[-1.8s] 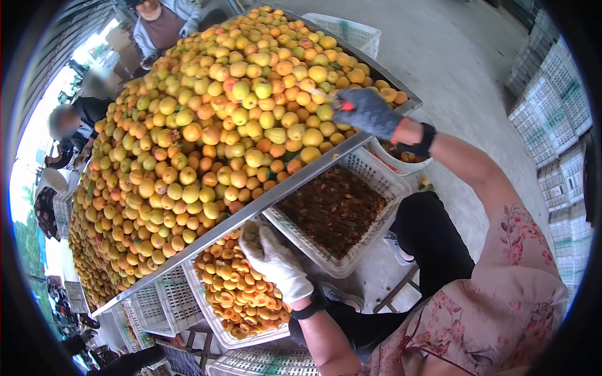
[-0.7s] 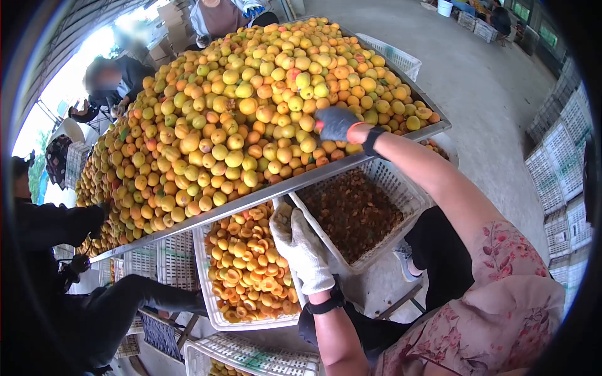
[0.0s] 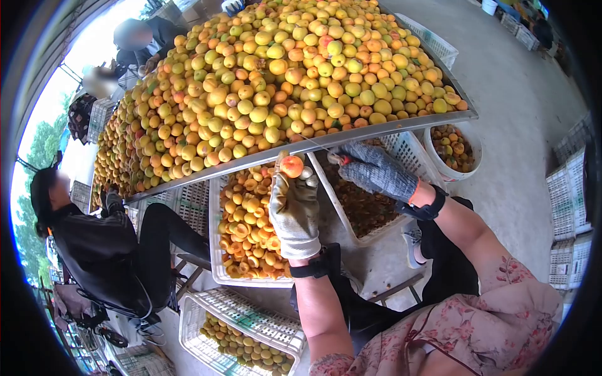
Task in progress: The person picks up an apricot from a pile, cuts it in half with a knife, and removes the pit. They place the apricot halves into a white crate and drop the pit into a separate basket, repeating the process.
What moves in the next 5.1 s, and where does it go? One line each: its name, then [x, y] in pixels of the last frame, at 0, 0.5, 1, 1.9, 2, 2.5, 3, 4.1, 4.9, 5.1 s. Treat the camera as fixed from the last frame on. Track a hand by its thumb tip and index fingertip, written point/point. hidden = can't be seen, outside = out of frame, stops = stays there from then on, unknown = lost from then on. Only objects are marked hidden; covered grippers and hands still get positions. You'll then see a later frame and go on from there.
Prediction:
curved knife with red handle: [331, 153] [329, 172] [330, 168] [324, 179] [324, 178] [341, 141] [347, 133] [376, 94] [272, 140] [236, 149]
red-orange apricot: [293, 166] [301, 166] [310, 161] [291, 165] [269, 167] [335, 165] [310, 168] [347, 162] hidden hidden
left hand: [285, 178]/[287, 161] [285, 171]/[300, 156] [300, 164]/[306, 152] [286, 169]/[297, 158] [267, 174]/[269, 159] [340, 170]/[330, 152] [295, 176]/[303, 159] [347, 170]/[339, 150] [264, 192]/[238, 182] [255, 195]/[228, 188]
right hand: [339, 174]/[336, 154] [339, 187]/[336, 172] [335, 181]/[336, 171] [329, 185]/[334, 178] [332, 193]/[332, 183] [340, 155]/[337, 158] [348, 147]/[340, 155] [358, 100]/[351, 103] [271, 147]/[275, 142] [239, 150]/[244, 148]

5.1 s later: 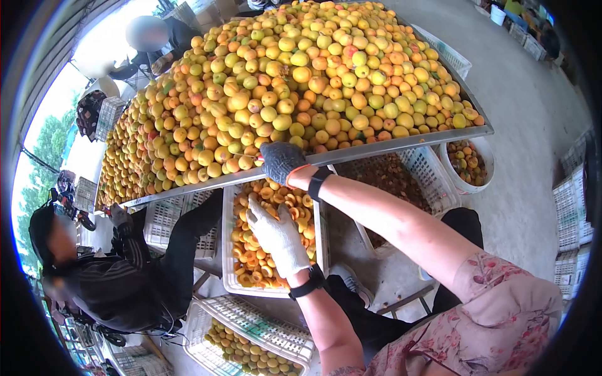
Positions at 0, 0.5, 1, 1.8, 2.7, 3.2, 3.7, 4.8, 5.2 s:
curved knife with red handle: [259, 157] [270, 124] [307, 96] [328, 204] [361, 179] [365, 180] [367, 179] [375, 160] [386, 139]
yellow apricot: hidden hidden [295, 115] [301, 194] [342, 169] [347, 168] [354, 168] [358, 182] [359, 186]
left hand: [279, 206]/[250, 197] [264, 204]/[241, 200] [283, 185]/[267, 174] [285, 203]/[302, 183] [330, 171]/[345, 160] [333, 168]/[347, 158] [346, 167]/[351, 162] [357, 172]/[362, 165] [341, 174]/[370, 176]
right hand: [262, 159]/[267, 156] [267, 130]/[271, 120] [297, 105]/[298, 115] [337, 213]/[330, 206] [367, 187]/[364, 181] [369, 186]/[366, 182] [371, 184]/[369, 181] [372, 164]/[381, 169] [386, 150]/[377, 151]

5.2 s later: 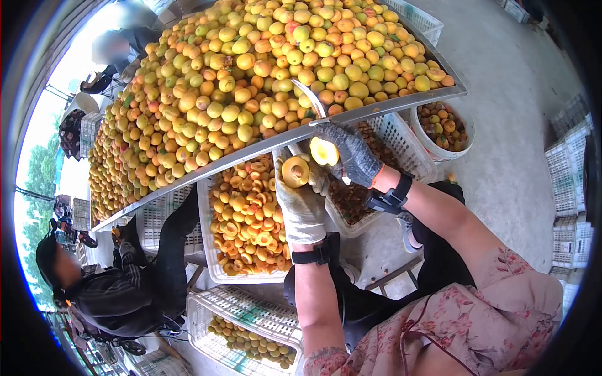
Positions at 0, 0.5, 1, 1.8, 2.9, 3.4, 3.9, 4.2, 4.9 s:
curved knife with red handle: [320, 118] [280, 149] [267, 179] [297, 124] [358, 96] [337, 91] [303, 160] [328, 117] [221, 110]
yellow apricot: [295, 172] [248, 208] [277, 210] [282, 213] [331, 166] [305, 167] [301, 158] hidden hidden
left hand: [276, 161]/[307, 160] [224, 206]/[238, 196] [281, 219]/[277, 212] [242, 199]/[278, 186] [311, 148]/[315, 140] [263, 158]/[290, 143] [283, 149]/[300, 148] [234, 167]/[215, 177] [243, 173]/[232, 172]
right hand: [320, 129]/[312, 131] [285, 158]/[283, 172] [269, 187]/[271, 192] [277, 134]/[284, 158] [340, 100]/[344, 117] [328, 106]/[326, 110] [310, 169]/[308, 156] [326, 129]/[331, 123] [232, 120]/[229, 107]

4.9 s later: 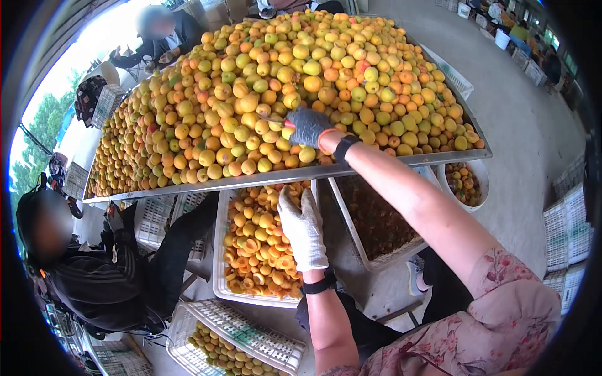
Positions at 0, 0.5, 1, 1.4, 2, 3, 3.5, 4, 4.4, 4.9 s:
curved knife with red handle: [284, 123] [347, 148] [374, 195] [375, 204] [370, 202] [362, 199] [366, 196] stops
greenish-yellow apricot: hidden [332, 177] [347, 191] [352, 189] [353, 189] [344, 191] [356, 184] [354, 186] [352, 180] [354, 181]
left hand: [304, 192]/[287, 188] [311, 186]/[321, 164] [334, 196]/[337, 179] [340, 191]/[346, 176] [343, 190]/[347, 177] [333, 193]/[346, 186] [335, 186]/[346, 170] [342, 184]/[353, 184] [329, 188]/[345, 172] [359, 188]/[352, 176]
right hand: [293, 137]/[292, 124] [343, 183]/[330, 161] [385, 214]/[379, 204] [385, 210]/[380, 218] [381, 206]/[372, 211] [367, 206]/[357, 211] [375, 198]/[370, 209] [374, 200]/[369, 206] [377, 211]/[368, 198] [371, 200]/[366, 204]

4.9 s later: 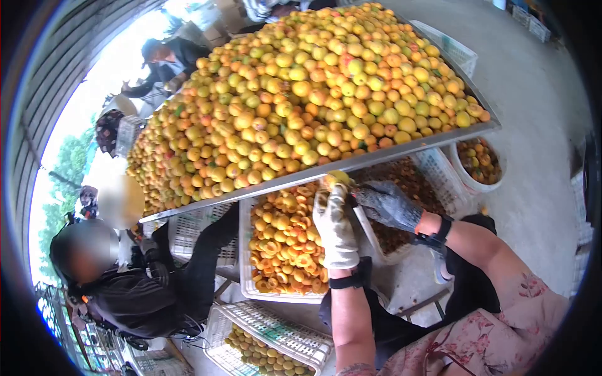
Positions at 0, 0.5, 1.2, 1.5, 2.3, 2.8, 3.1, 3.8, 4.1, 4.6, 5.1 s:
curved knife with red handle: [352, 191] [353, 186] [380, 153] [382, 153] [369, 167] [390, 141] [378, 144] [353, 143] [375, 138] [391, 126] [387, 128]
greenish-yellow apricot: [337, 180] [339, 182] [383, 178] [382, 176] [383, 182] [383, 186] [345, 200] [318, 220] [347, 208] [354, 201] [362, 200]
left hand: [340, 187]/[335, 175] [331, 185]/[343, 174] [392, 184]/[376, 170] [383, 179]/[371, 168] [363, 181]/[373, 173] [368, 175]/[390, 181] [326, 190]/[355, 186] [297, 208]/[326, 208] [318, 195]/[347, 193] [327, 189]/[346, 187] [341, 186]/[356, 187]
right hand: [357, 197]/[354, 201] [360, 195]/[352, 190] [385, 160]/[376, 161] [379, 161]/[374, 163] [374, 178]/[378, 166] [385, 152]/[382, 156] [378, 158]/[370, 159] [341, 152]/[340, 172] [358, 149]/[349, 151] [372, 133]/[375, 143] [370, 136]/[374, 150]

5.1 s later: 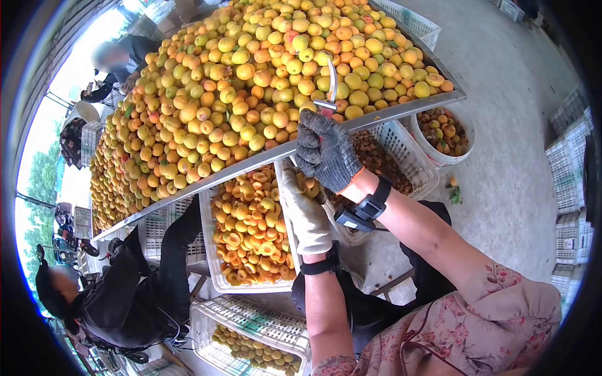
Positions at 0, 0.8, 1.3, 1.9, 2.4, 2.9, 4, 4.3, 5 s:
curved knife with red handle: [327, 103] [338, 121] [321, 136] [222, 121] [251, 112] [261, 158] [281, 185] stops
greenish-yellow apricot: [309, 184] [319, 156] [289, 181] hidden hidden hidden hidden hidden hidden
pale yellow apricot: hidden hidden hidden hidden [239, 142] [237, 178] [256, 179] [258, 173] [263, 178]
left hand: [284, 171]/[301, 170] [328, 150]/[313, 141] [300, 189]/[282, 172] [239, 188]/[201, 194] [228, 180]/[221, 166] [234, 187]/[231, 170] [244, 183]/[255, 169] [250, 177]/[257, 164] [251, 184]/[262, 172]
right hand: [309, 114]/[314, 129] [338, 137]/[335, 144] [322, 159]/[323, 155] [230, 124]/[235, 118] [247, 138]/[241, 135] [268, 176]/[264, 154] [285, 192]/[287, 187] [292, 189]/[294, 186] [287, 195]/[287, 194]

